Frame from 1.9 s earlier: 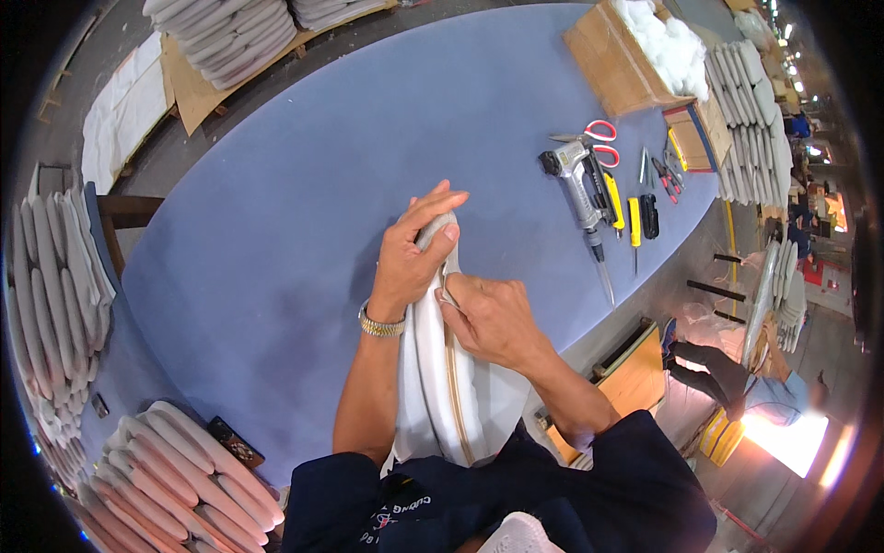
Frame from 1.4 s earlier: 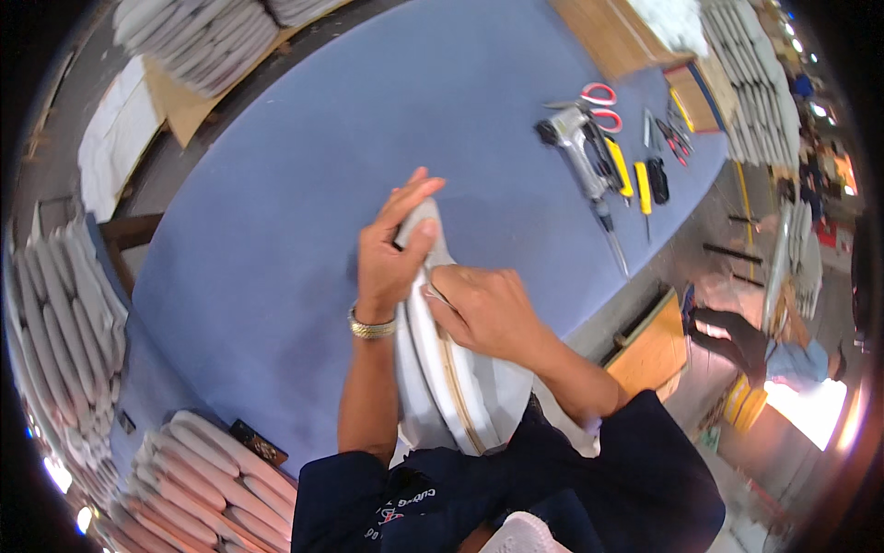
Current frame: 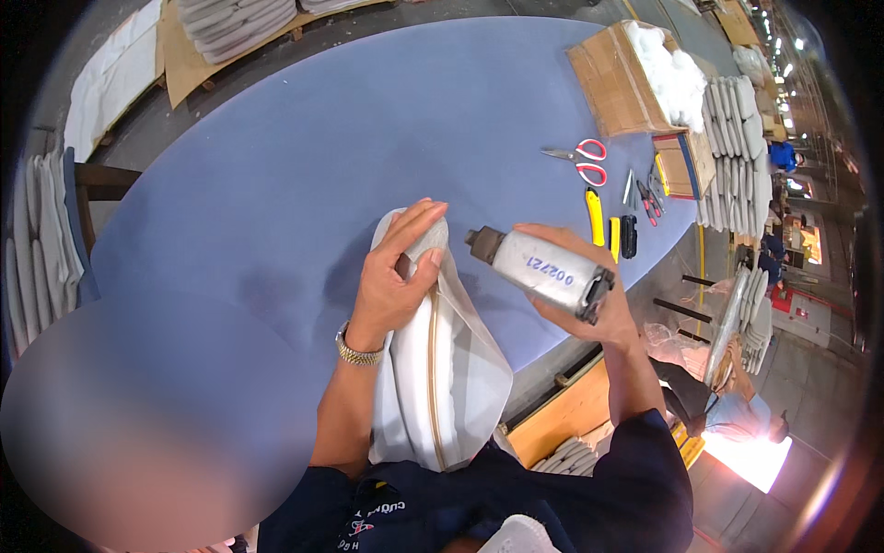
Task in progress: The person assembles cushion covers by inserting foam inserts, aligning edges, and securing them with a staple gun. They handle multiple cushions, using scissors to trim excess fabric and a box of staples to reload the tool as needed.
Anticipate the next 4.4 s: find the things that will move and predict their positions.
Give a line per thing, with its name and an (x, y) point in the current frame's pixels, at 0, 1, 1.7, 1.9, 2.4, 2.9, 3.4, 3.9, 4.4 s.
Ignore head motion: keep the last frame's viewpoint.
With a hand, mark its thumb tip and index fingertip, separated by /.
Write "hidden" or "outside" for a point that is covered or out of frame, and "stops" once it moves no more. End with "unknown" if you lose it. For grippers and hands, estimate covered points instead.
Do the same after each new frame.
grey cushion with white backing fabric: (434, 346) (421, 334) (436, 332) (435, 328) (430, 346) (361, 384) (390, 463) (381, 471) (419, 408)
silver pneumatic staple gun: (544, 270) (511, 279) (517, 265) (519, 276) (488, 262) (492, 235) (493, 259) stops
left hand: (435, 250)/(440, 204) (432, 260)/(444, 202) (457, 174)/(459, 220) (452, 180)/(458, 224) (436, 175)/(446, 215) (306, 160)/(333, 228) (292, 312)/(342, 334) (458, 379)/(433, 354) (480, 255)/(471, 294)
right hand: (536, 300)/(526, 230) (496, 306)/(474, 229) (501, 299)/(480, 221) (496, 300)/(479, 225) (484, 292)/(476, 225) (494, 266)/(505, 228) (408, 416)/(413, 395) (459, 465)/(476, 464) (488, 388)/(500, 393)

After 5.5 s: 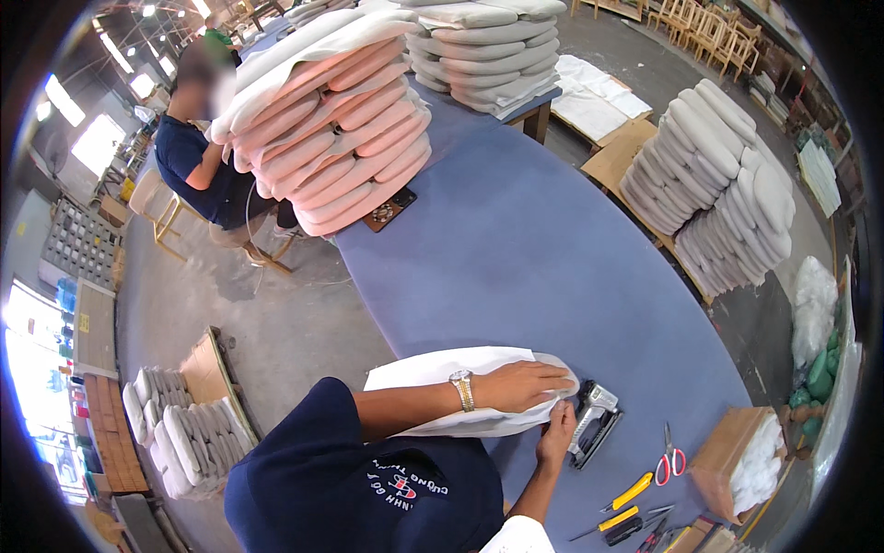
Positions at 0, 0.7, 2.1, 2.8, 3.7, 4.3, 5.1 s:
grey cushion with white backing fabric: (463, 380) (502, 411) (473, 409) stops
red and white handled scissors: (670, 456) (670, 456) (640, 446) (574, 474) (522, 457) (521, 454) (518, 439)
left hand: (552, 396)/(568, 386) (547, 392)/(567, 386) (560, 396)/(570, 394) (549, 398)/(559, 395) (546, 391)/(556, 394) (548, 392)/(552, 391) (545, 397)/(547, 396)
right hand: (560, 403)/(550, 411) (618, 481)/(624, 482) (620, 451)/(629, 448) (538, 471)/(564, 449) (532, 451)/(497, 442) (526, 444)/(495, 437) (526, 422)/(496, 414)

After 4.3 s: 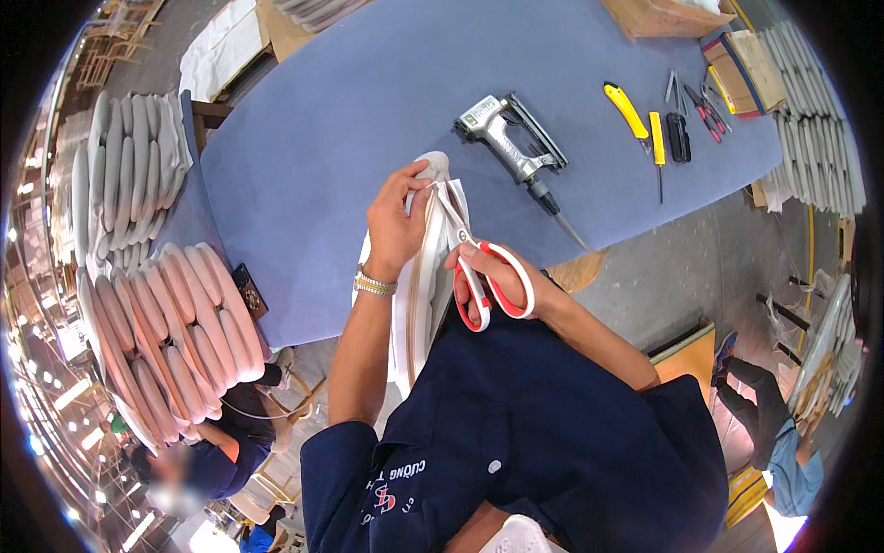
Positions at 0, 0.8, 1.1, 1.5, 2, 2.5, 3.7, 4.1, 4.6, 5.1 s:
grey cushion with white backing fabric: (420, 283) (416, 280) (416, 278) (414, 281) (403, 284) (400, 268) stops
red and white handled scissors: (472, 256) (451, 255) (449, 255) (450, 255) (426, 225) (397, 196) (406, 201) stops
left hand: (427, 189)/(426, 184) (431, 195)/(431, 192) (431, 193)/(430, 194) (424, 189)/(422, 186) (395, 149)/(395, 148) (377, 135)/(378, 136) (389, 135)/(389, 135) stops
right hand: (466, 243)/(450, 273) (438, 235)/(422, 264) (441, 232)/(423, 263) (440, 233)/(425, 263) (420, 194)/(404, 231) (391, 170)/(386, 207) (397, 165)/(388, 205) (392, 176)/(389, 208) stops

